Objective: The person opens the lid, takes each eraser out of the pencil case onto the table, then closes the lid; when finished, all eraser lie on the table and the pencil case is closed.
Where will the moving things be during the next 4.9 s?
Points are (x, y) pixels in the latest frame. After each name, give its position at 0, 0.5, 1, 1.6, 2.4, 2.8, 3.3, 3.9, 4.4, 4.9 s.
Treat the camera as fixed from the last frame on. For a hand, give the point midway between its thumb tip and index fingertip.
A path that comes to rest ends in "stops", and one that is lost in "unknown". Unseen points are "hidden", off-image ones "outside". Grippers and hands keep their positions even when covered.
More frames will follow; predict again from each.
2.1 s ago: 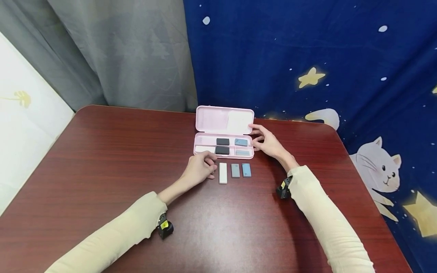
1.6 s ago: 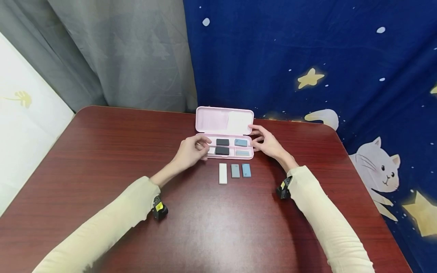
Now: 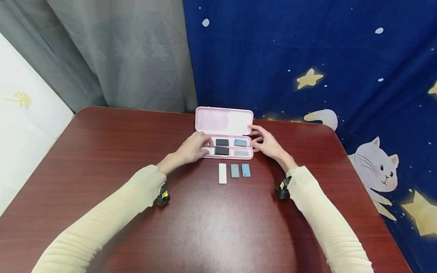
white eraser: (208, 151) (207, 150) (203, 146) (205, 161) (214, 174) stops
left hand: (206, 150) (205, 147) (200, 137) (202, 154) (209, 167) (210, 167) (208, 168) (206, 162) (215, 147) (222, 148)

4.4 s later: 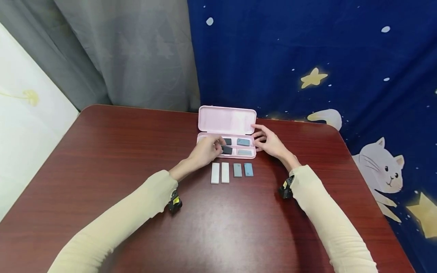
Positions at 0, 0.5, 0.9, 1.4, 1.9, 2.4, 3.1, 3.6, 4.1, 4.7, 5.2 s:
black eraser: (226, 150) (226, 151) (227, 151) (226, 151) (223, 144) (219, 150) (209, 162) (204, 171) stops
left hand: (218, 146) (225, 147) (226, 150) (226, 148) (220, 139) (215, 147) (206, 157) (199, 167) stops

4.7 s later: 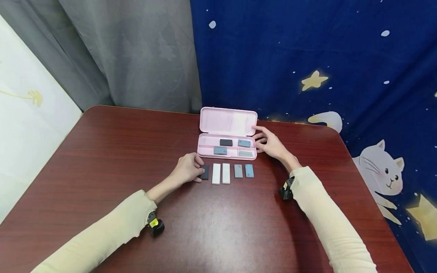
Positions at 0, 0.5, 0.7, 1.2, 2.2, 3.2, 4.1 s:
light grey-blue eraser: (246, 154) (246, 154) (246, 154) (246, 154) hidden (250, 154) (250, 144)
left hand: (199, 169) (201, 168) (204, 163) (229, 153) (248, 152) (247, 151) (246, 143)

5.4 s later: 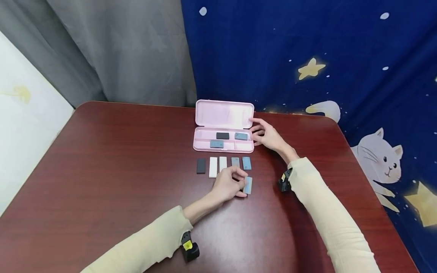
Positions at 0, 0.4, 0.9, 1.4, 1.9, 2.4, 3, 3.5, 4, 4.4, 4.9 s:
left hand: (244, 180) (246, 182) (244, 184) (244, 184) (241, 180) (226, 161) (230, 134) (237, 129) (240, 135) stops

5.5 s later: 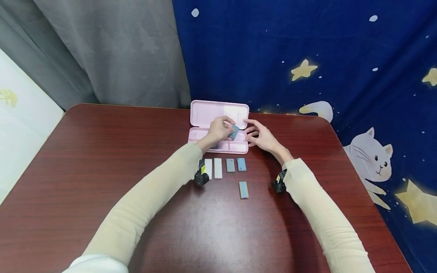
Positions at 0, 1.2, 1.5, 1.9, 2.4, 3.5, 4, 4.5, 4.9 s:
blue eraser: (234, 132) (229, 142) (232, 155) (231, 176) (231, 190) stops
left hand: (230, 127) (224, 138) (226, 151) (225, 172) (227, 187) (225, 191) (225, 189) (216, 167) (212, 139)

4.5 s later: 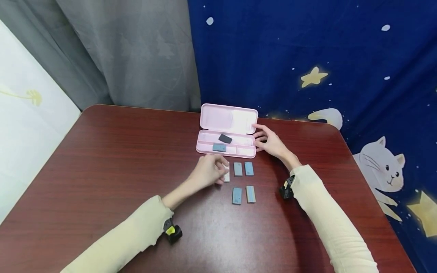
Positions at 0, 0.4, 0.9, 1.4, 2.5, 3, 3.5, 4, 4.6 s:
black eraser: (225, 139) (225, 139) (225, 139) (228, 139) (227, 139) (227, 133) (224, 134) (225, 140) (224, 153)
left hand: (224, 169) (221, 142) (224, 132) (226, 138) (224, 138) (226, 130) (222, 128) (222, 135) (220, 148)

